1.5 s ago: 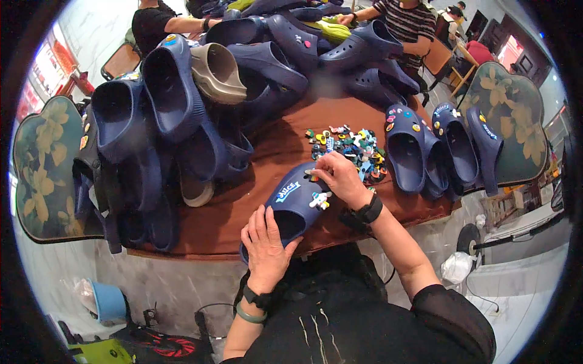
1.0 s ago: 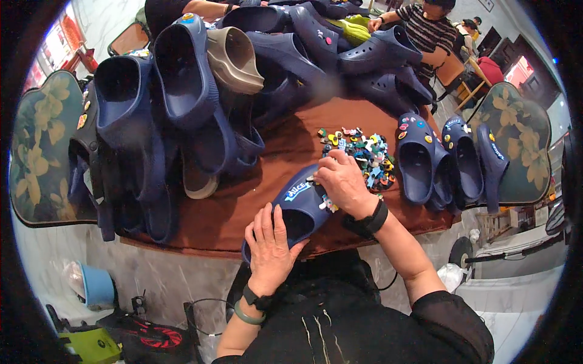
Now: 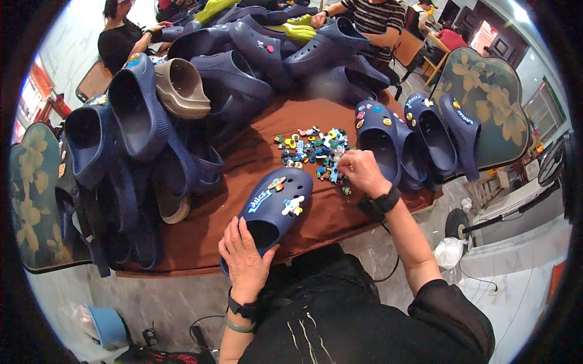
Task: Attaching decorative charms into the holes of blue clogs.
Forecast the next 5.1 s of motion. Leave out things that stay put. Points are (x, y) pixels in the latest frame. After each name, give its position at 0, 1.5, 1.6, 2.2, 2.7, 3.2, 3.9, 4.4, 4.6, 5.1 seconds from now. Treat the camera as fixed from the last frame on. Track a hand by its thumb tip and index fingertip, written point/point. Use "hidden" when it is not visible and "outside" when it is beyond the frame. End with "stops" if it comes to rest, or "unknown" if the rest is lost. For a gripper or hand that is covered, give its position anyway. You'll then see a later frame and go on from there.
small blue and white charm: (341, 167) (300, 189) stops
small dark charm: hidden hidden hidden hidden hidden hidden (328, 195) (290, 179) stops
right hand: (340, 166)/(339, 166) (319, 202)/(302, 182) (319, 202)/(303, 182) (308, 194)/(304, 187) (298, 190)/(301, 177) (303, 179)/(300, 179) (334, 200)/(332, 195) (302, 189)/(296, 180) (304, 195)/(303, 189) (306, 201)/(307, 197)

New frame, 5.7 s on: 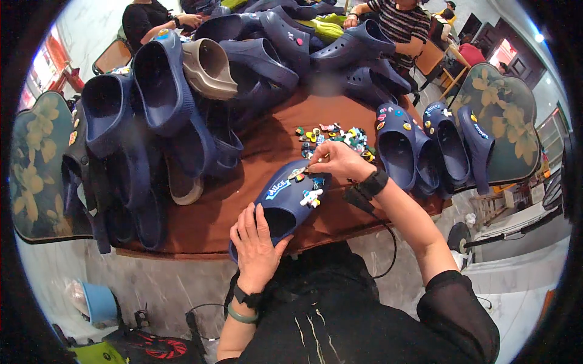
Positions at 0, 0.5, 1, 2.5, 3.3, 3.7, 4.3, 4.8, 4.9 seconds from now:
navy clog with Alice and white figure charms: (285, 202) (284, 200) (286, 201) (62, 181) (61, 174) stops
navy clog with round holes: (366, 87) (366, 87) (366, 87) (366, 87) (366, 87) (362, 86) (367, 79) (375, 74) (353, 99)
left hand: (286, 239)/(259, 206) (287, 239)/(260, 205) (282, 235)/(255, 206) (60, 212)/(58, 203) (241, 238)/(234, 216) (248, 241)/(240, 225) (250, 241)/(243, 225) (250, 238)/(242, 223) (253, 236)/(244, 218)
right hand: (311, 170)/(310, 161) (306, 176)/(306, 161) (312, 173)/(310, 161) (325, 204)/(325, 201) (357, 183)/(358, 176) (363, 105)/(372, 96) (374, 84)/(373, 82) (400, 100)/(401, 89) (380, 135)/(387, 122)

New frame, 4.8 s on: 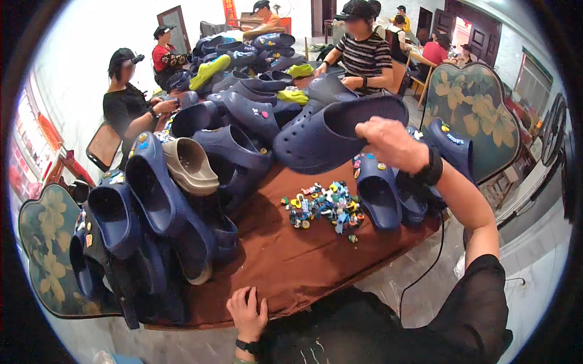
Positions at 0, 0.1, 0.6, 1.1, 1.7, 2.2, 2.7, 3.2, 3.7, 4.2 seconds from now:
navy clog with round holes: (335, 135) (319, 168) (278, 270) (270, 270) (286, 285) (293, 286) (291, 289) (292, 288) (294, 285) hidden
blue Alice lettering charm: hidden hidden hidden (338, 216) (287, 258) (283, 267) (283, 273) (287, 270) stops
left hand: (264, 302)/(253, 291) (266, 300)/(254, 287) (284, 296)/(249, 272) (304, 311)/(269, 282) (305, 318)/(301, 288) (306, 317)/(303, 297) (304, 318)/(302, 298) stops
right hand: (365, 149)/(363, 140) (352, 192)/(355, 177) (298, 296)/(297, 289) (349, 221)/(340, 219) (305, 248)/(291, 246) (297, 263)/(288, 262) (304, 265)/(293, 269) (298, 261)/(287, 267) stops

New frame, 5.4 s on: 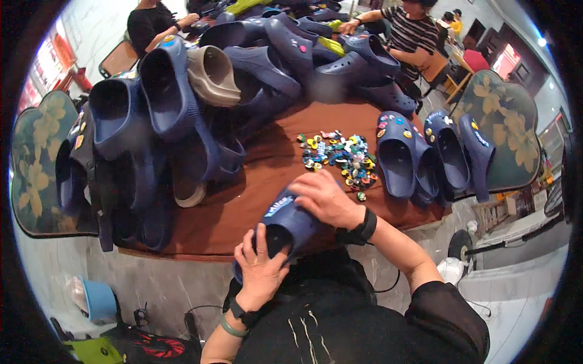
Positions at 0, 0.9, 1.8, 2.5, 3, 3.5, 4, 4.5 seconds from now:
navy clog with round holes: (285, 223) (270, 209) stops
blue Alice lettering charm: (278, 207) (257, 194) stops
round green cartoon charm: (361, 196) (314, 203) (285, 210) (291, 213) stops
yellow bone-shaped charm: hidden hidden hidden (345, 174) (294, 184) (292, 186) (294, 187) (300, 192)
left hand: (284, 268)/(285, 248) (265, 256)/(266, 241) stops
right hand: (303, 199)/(297, 190) (318, 210)/(318, 201) (292, 230)/(284, 214) (345, 179)/(347, 175) (303, 194)/(300, 189) (296, 203)/(295, 196) (305, 201)/(295, 192) (347, 182)/(348, 177)

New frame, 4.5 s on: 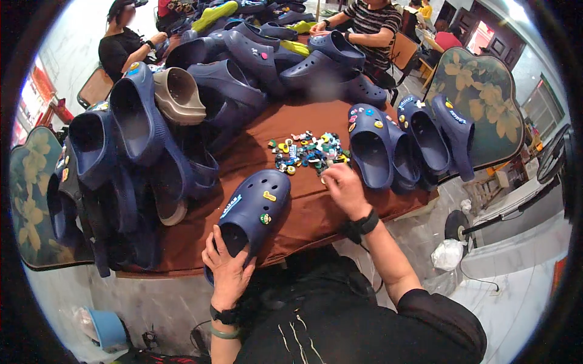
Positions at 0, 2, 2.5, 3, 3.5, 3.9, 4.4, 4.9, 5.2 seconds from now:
small pink charm: hidden hidden hidden hidden hidden (332, 178) (272, 180) stops
right hand: (322, 181)/(322, 176) (258, 195)/(258, 194) (267, 187)/(258, 184) (266, 192)/(264, 187) (329, 183)/(331, 178) (331, 184)/(332, 180) (279, 182)/(276, 179) (275, 201)/(270, 186) (282, 187)/(273, 184)

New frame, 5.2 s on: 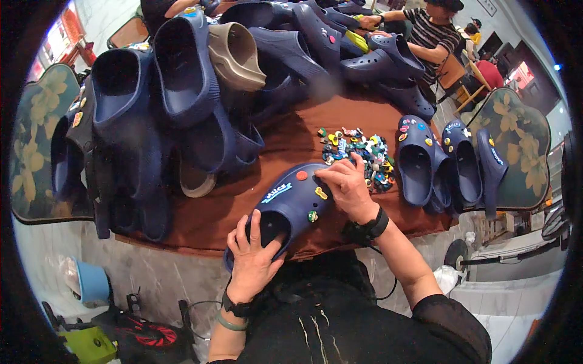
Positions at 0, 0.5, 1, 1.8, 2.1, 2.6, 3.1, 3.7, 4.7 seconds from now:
round white charm: hidden hidden hidden (365, 181) (364, 184) (333, 180) (325, 182) stops
right hand: (325, 181)/(318, 176) (330, 185)/(322, 178) (324, 185)/(319, 180) (363, 185)/(365, 181) (359, 186)/(363, 180) (335, 184)/(337, 178) (328, 202)/(324, 183) (327, 205)/(322, 185) (323, 206)/(324, 197)

